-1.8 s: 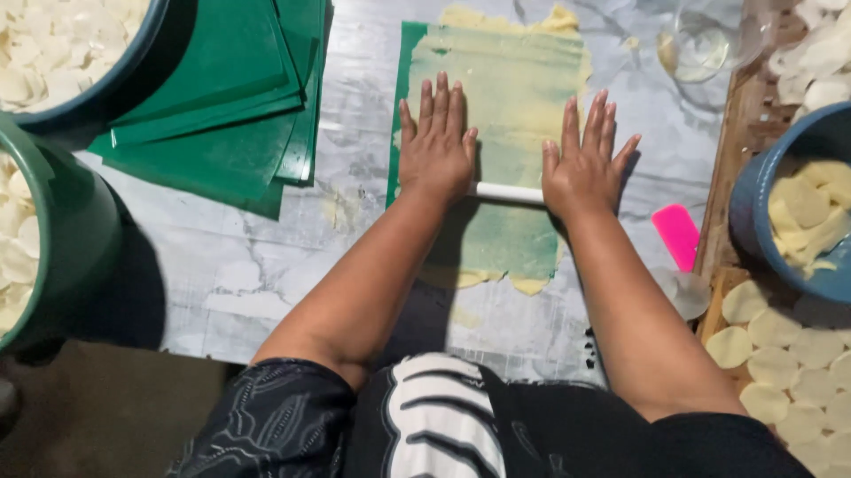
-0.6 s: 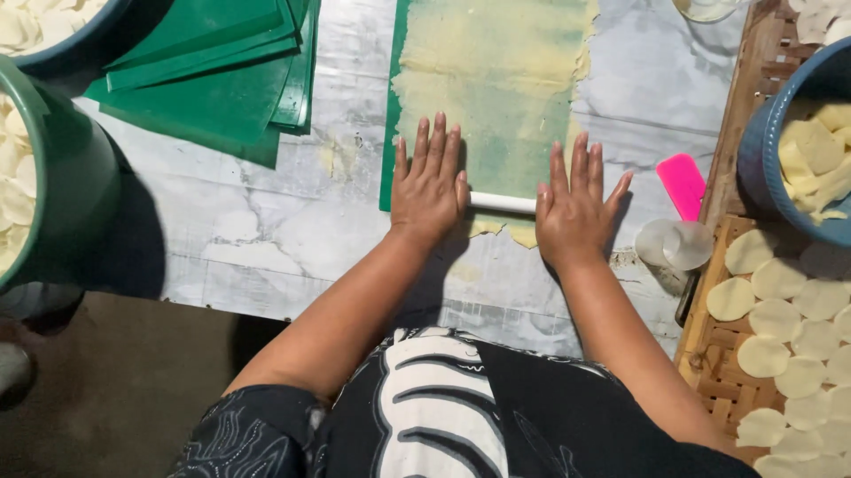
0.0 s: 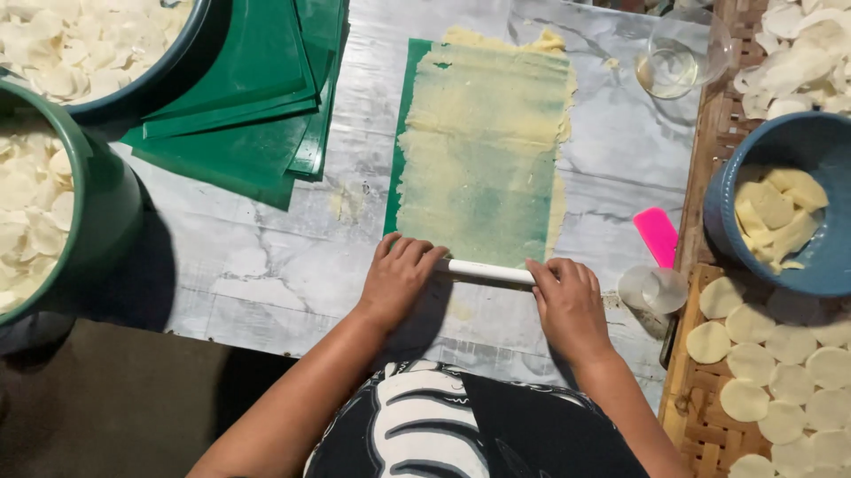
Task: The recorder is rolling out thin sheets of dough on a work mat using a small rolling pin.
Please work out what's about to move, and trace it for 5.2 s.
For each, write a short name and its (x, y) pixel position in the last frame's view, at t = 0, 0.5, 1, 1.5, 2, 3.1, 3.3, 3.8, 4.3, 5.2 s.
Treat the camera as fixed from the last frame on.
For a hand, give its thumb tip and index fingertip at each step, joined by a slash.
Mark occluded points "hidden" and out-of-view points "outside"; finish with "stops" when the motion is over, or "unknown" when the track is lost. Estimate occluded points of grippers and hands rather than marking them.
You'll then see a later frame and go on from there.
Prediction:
white rolling pin: (479, 271) (515, 175) (515, 115) (512, 100) (518, 64) (514, 49) (515, 46) (521, 50) (459, 28) (368, 118)
small torn dough scrap: (548, 41) (548, 41) (548, 41) (548, 41) hidden hidden hidden (584, 11) (566, 41) (540, 42)
left hand: (431, 259)/(443, 250) (467, 181)/(463, 143) (487, 55)/(472, 12) (481, 77)/(469, 38) outside (506, 17)/outside (508, 8)/outside (493, 48)/(502, 38) (446, 25)/(438, 23) (371, 149)/(357, 118)
right hand: (533, 292)/(530, 267) (520, 197)/(552, 159) (533, 70)/(561, 33) (534, 86)/(569, 51) outside (555, 19)/outside (551, 27)/(555, 21) outside (559, 44)/(567, 37) (541, 49)/(540, 41)

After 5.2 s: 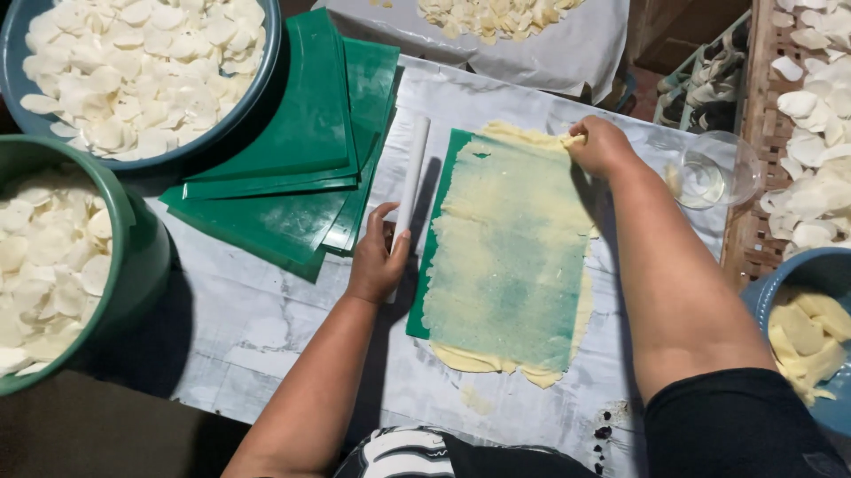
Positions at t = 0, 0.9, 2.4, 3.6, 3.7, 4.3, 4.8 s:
white rolling pin: (406, 206) (411, 207) (412, 206) (466, 173) (468, 168) (465, 164) (473, 139)
small torn dough scrap: (572, 139) (542, 132) (470, 162) (476, 148) (476, 148) (476, 148) hidden
left hand: (406, 235)/(396, 205) (408, 237)/(401, 208) (408, 237)/(404, 207) (460, 157)/(455, 125) (461, 147)/(456, 115) (462, 139)/(453, 108) (462, 143)/(468, 108)
right hand: (572, 146)/(571, 137) (540, 134)/(543, 120) (474, 167)/(478, 161) (499, 176)/(527, 146) (498, 166)/(530, 139) (493, 157)/(514, 128) (518, 161)/(516, 130)

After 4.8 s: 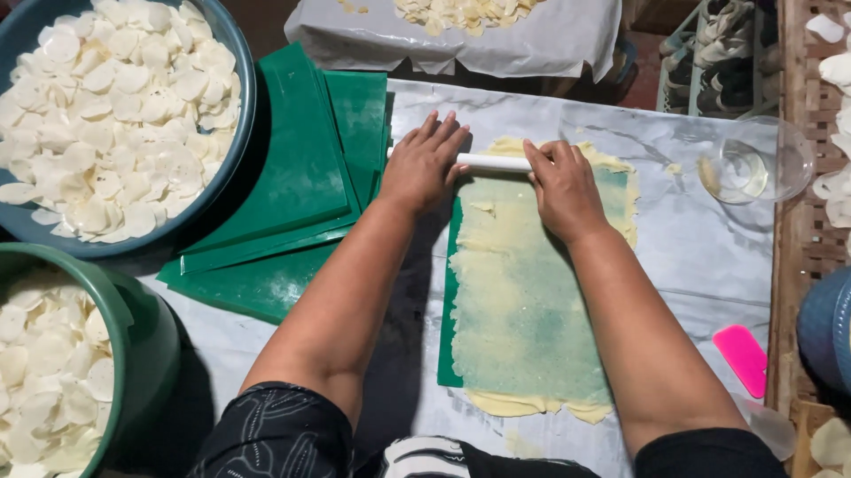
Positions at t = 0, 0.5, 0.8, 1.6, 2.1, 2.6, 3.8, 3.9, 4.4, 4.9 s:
white rolling pin: (479, 161) (475, 173) (474, 180) (476, 168) (484, 195) (480, 209) (483, 237) (482, 247) (481, 229) (475, 270)
left hand: (466, 167)/(468, 128) (460, 179)/(458, 144) (457, 181)/(454, 148) (456, 145)/(448, 113) (461, 207)/(456, 171) (446, 170)/(431, 128) (452, 193)/(439, 157) (450, 211)/(438, 174) (448, 175)/(434, 134) (446, 261)/(437, 226)
right hand: (531, 178)/(525, 146) (505, 193)/(530, 152) (499, 203)/(533, 160) (504, 159)/(536, 125) (512, 213)/(541, 178) (513, 175)/(534, 136) (511, 200)/(529, 165) (508, 222)/(528, 185) (516, 180)/(541, 141) (509, 271)/(528, 234)

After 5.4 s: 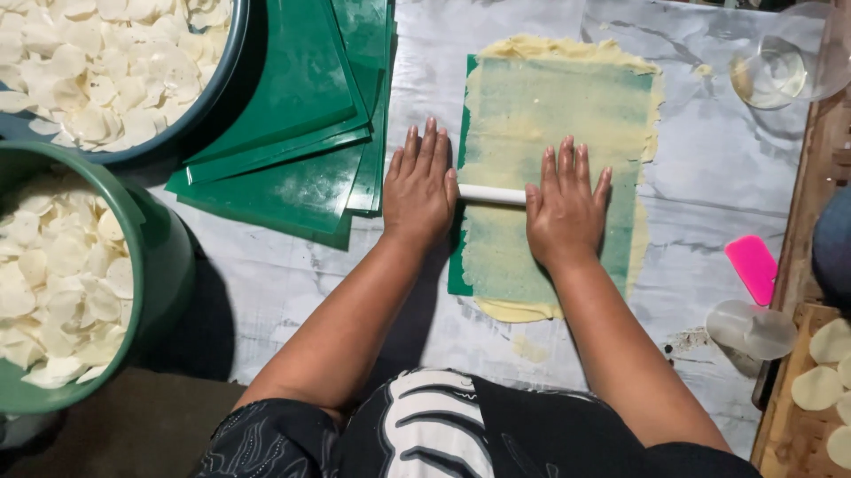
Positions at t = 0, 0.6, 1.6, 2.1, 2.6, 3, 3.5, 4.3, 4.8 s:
white rolling pin: (489, 194) (486, 221) (491, 248) (494, 262) (498, 319) (558, 259) (576, 241) (579, 257) (567, 269)
left hand: (454, 172)/(444, 132) (448, 194)/(441, 151) (451, 221)/(444, 176) (458, 216)/(441, 170) (444, 315)/(453, 294) (510, 255)/(521, 243) (547, 225)/(531, 186) (540, 259)/(545, 232) (523, 264)/(535, 252)
right hand: (529, 187)/(548, 149) (527, 198)/(546, 156) (528, 224)/(543, 181) (535, 223)/(549, 183) (533, 341)/(552, 303) (628, 287)/(631, 261) (600, 258)/(645, 218) outside outside

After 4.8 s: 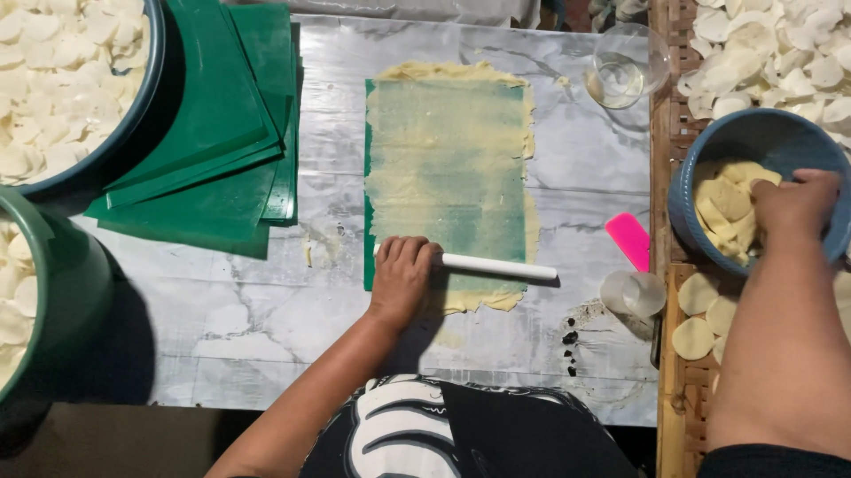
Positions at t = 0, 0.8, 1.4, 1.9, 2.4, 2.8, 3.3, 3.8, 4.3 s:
white rolling pin: (465, 262) (442, 242) (310, 229) (382, 216) (381, 208) (385, 203) (388, 218) (389, 220) (402, 217)
thick yellow dough piece: (763, 186) (725, 116) (370, 209) (340, 189) stops
left hand: (428, 261)/(436, 249) (397, 263)/(397, 249) (289, 268)/(275, 265) (357, 209)/(346, 182) (355, 191)/(339, 158) (359, 175)/(340, 147) (356, 202)/(338, 172) (355, 210)/(335, 178) (355, 200)/(340, 173)
right hand: (751, 180)/(794, 175) (703, 118)/(737, 100) (385, 192)/(383, 174) (410, 196)/(423, 189) (410, 193)/(423, 153) (400, 218)/(428, 196) (416, 216)/(442, 198) (418, 220)/(437, 180) (421, 224)/(415, 198)

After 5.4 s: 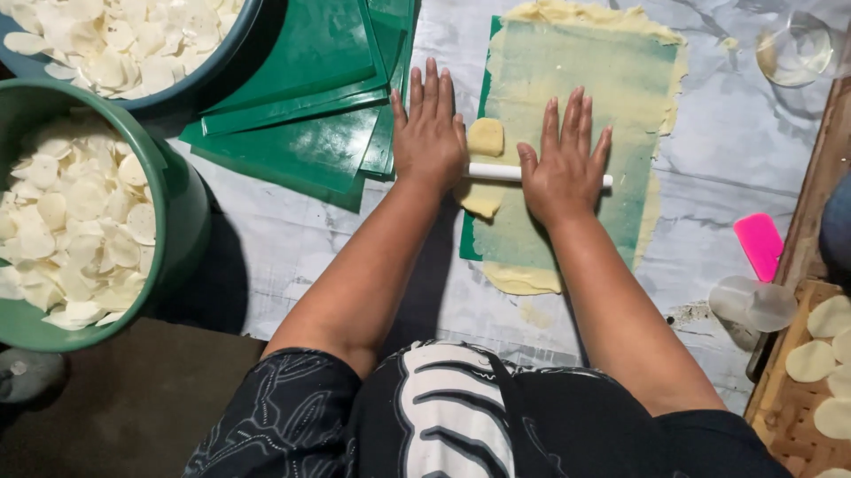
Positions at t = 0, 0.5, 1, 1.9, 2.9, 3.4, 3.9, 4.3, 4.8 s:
white rolling pin: (512, 173) (515, 215) (500, 227) (494, 232) (487, 243) (490, 244) (496, 244) (498, 186) (495, 168)
left hand: (458, 119)/(442, 72) (456, 192)/(442, 156) (452, 199)/(440, 159) (447, 210)/(438, 174) (451, 211)/(442, 169) (451, 223)/(440, 180) (444, 241)/(445, 218) (466, 151)/(452, 112) (467, 114)/(457, 73)
right hand: (520, 145)/(552, 101) (535, 227)/(532, 204) (501, 256)/(531, 207) (526, 245)/(519, 226) (502, 238)/(523, 196) (505, 244)/(525, 202) (530, 263)/(537, 233) (521, 165)/(555, 127) (516, 159)/(530, 147)

